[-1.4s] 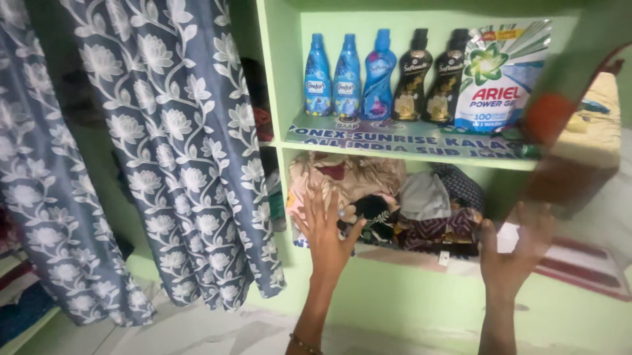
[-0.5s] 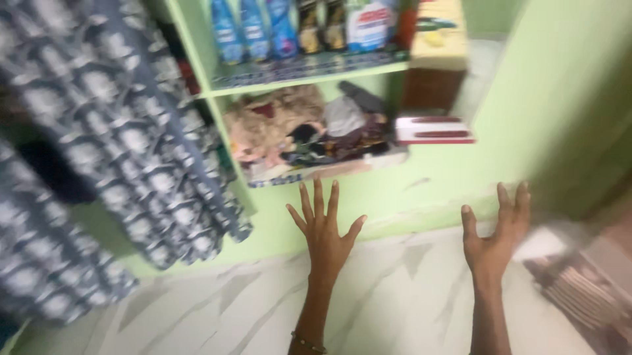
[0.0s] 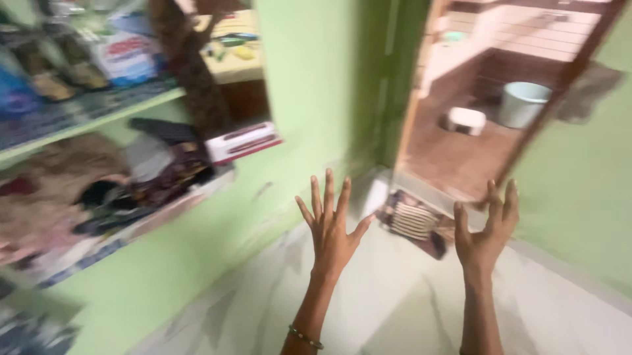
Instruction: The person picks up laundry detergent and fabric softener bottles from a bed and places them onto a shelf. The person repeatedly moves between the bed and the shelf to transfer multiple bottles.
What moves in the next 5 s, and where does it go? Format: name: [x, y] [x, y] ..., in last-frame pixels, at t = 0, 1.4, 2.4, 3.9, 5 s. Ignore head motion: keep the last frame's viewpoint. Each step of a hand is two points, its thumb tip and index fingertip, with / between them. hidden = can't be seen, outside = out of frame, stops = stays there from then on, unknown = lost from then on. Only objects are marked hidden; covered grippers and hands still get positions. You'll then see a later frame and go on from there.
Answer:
left hand: [371, 219]/[347, 179] outside outside unknown
right hand: [457, 207]/[489, 184] outside outside unknown

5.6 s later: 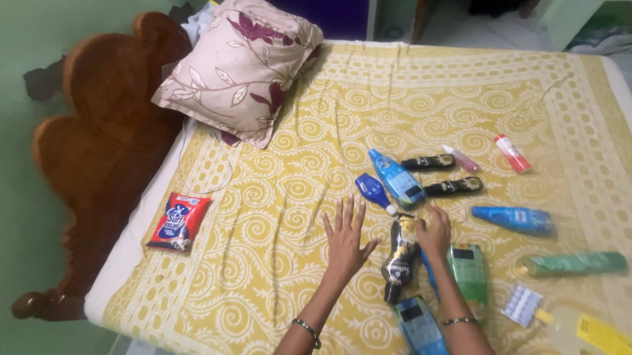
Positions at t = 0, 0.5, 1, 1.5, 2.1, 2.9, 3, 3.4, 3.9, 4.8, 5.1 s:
blue Comfort fabric conditioner bottle: [398, 179] [395, 176] [392, 175] [393, 177] [395, 173] [381, 208] [372, 216] [348, 228] [342, 235] [460, 354] outside
left hand: [379, 241]/[363, 201] [381, 216]/[368, 183] [372, 211]/[358, 179] [367, 217]/[353, 185] [376, 216]/[361, 183] [361, 193]/[370, 185] [360, 198]/[368, 197] [327, 234]/[333, 214] [315, 249]/[325, 225] outside/[455, 306] outside
right hand: [419, 217]/[428, 205] [399, 201]/[413, 181] [392, 199]/[407, 170] [390, 200]/[406, 171] [394, 197]/[413, 171] [412, 242]/[378, 223] [406, 260]/[372, 226] [385, 267]/[359, 244] [332, 315]/[357, 259] outside outside

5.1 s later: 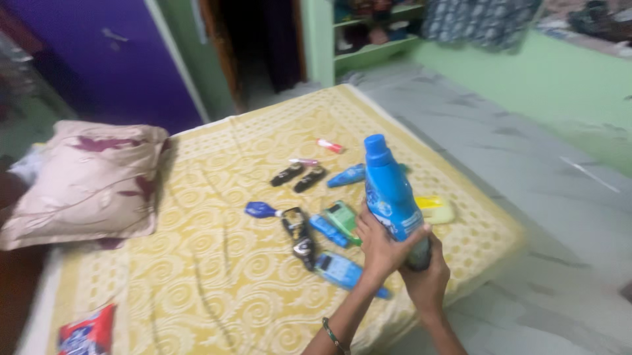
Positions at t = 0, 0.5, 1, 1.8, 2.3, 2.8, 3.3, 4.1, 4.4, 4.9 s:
blue Comfort fabric conditioner bottle: [394, 202] [539, 216] [629, 194] outside outside outside [624, 15] outside outside outside
left hand: [427, 230]/[363, 200] [537, 238]/[530, 211] [613, 203]/outside outside outside outside outside/[624, 22] outside outside outside
right hand: [393, 257]/[426, 230] [546, 291]/[581, 265] outside outside outside outside [624, 40]/outside [589, 6]/[582, 7] outside outside

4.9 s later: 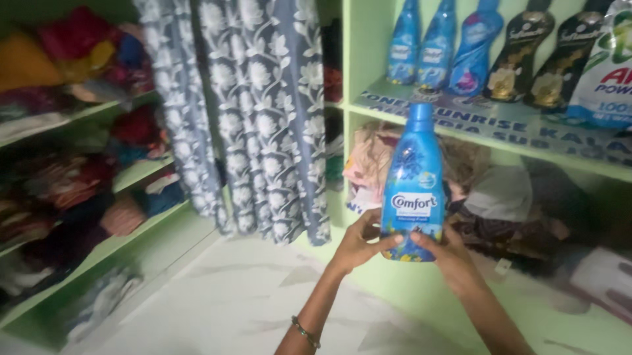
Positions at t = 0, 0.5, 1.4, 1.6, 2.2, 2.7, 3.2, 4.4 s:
blue Comfort fabric conditioner bottle: [414, 187] [408, 64] outside [368, 6] [358, 10] [363, 15] [371, 16] [372, 4]
left hand: [397, 240]/[389, 214] [409, 154]/[403, 137] [412, 94]/[403, 86] [411, 97]/[400, 80] [406, 99]/[380, 76] [404, 101]/[380, 79] [400, 104]/[379, 80] [397, 102]/[377, 85]
right hand: [416, 237]/[420, 218] [420, 149]/[425, 135] [434, 82]/[442, 73] [416, 86]/[425, 76] [394, 75]/[400, 67] [390, 80]/[401, 65] [393, 92]/[402, 83] outside

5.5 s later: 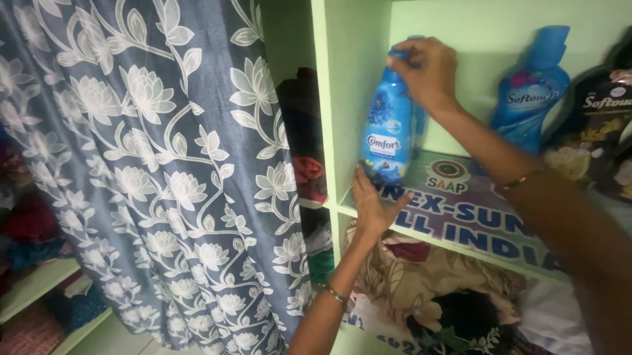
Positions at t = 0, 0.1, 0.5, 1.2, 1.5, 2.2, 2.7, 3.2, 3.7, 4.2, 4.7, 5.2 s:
blue Comfort fabric conditioner bottle: [412, 123] [412, 123] [412, 123] [412, 123] [412, 123] [412, 123] [412, 123] [412, 123] [418, 101] [420, 105] [420, 107] [423, 111]
blue Comfort fabric conditioner bottle: [421, 118] [421, 118] [421, 118] [421, 118] [421, 118] [421, 118] [423, 81] [434, 101] [443, 102] stops
blue Softouch bottle: [526, 99] [526, 99] [526, 99] [519, 109] [530, 107] stops
left hand: [413, 196]/[357, 165] [412, 195]/[358, 165] [406, 194]/[357, 166] [402, 193]/[357, 166] [408, 186]/[357, 160] [411, 167]/[366, 137] [408, 172]/[366, 139] [408, 173]/[368, 140] [407, 174]/[366, 142] [408, 173]/[367, 143] [409, 173]/[366, 145] [411, 172]/[362, 147]
right hand: [391, 62]/[400, 49] [388, 63]/[396, 51] [453, 45]/[465, 26] [546, 47]/[554, 34] [494, 78]/[501, 57] [432, 112]/[444, 91] [410, 40]/[419, 31] [429, 41]/[439, 33] [398, 50]/[394, 40] [408, 55]/[407, 42] [409, 57]/[409, 43] [493, 77]/[493, 68]

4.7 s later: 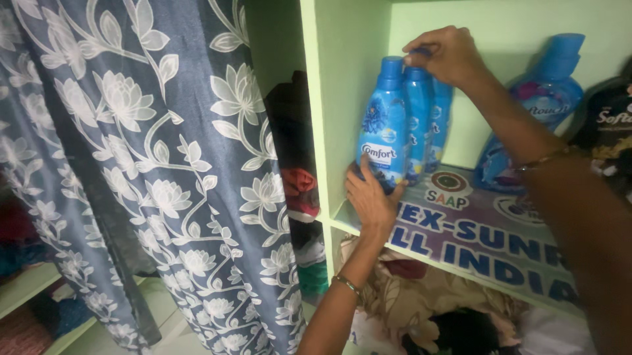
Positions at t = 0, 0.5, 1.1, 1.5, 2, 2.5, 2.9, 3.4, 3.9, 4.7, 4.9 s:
blue Softouch bottle: [538, 110] [538, 110] [538, 110] [538, 110] [530, 120] [502, 117] [495, 114] [498, 118] [498, 118] hidden hidden
left hand: [405, 184]/[361, 154] [407, 183]/[357, 155] [444, 220]/[394, 191] [472, 232]/[440, 195] [471, 232]/[438, 191] [466, 224]/[436, 194] [467, 224]/[436, 194] [464, 223]/[433, 194] [487, 232]/[455, 194] unknown
right hand: [409, 62]/[409, 48] [497, 87]/[496, 77] [571, 241]/[574, 220] [607, 129]/[614, 118] [556, 57]/[579, 27] [516, 49]/[523, 29] [506, 49]/[517, 33] [540, 60]/[560, 35] outside unknown

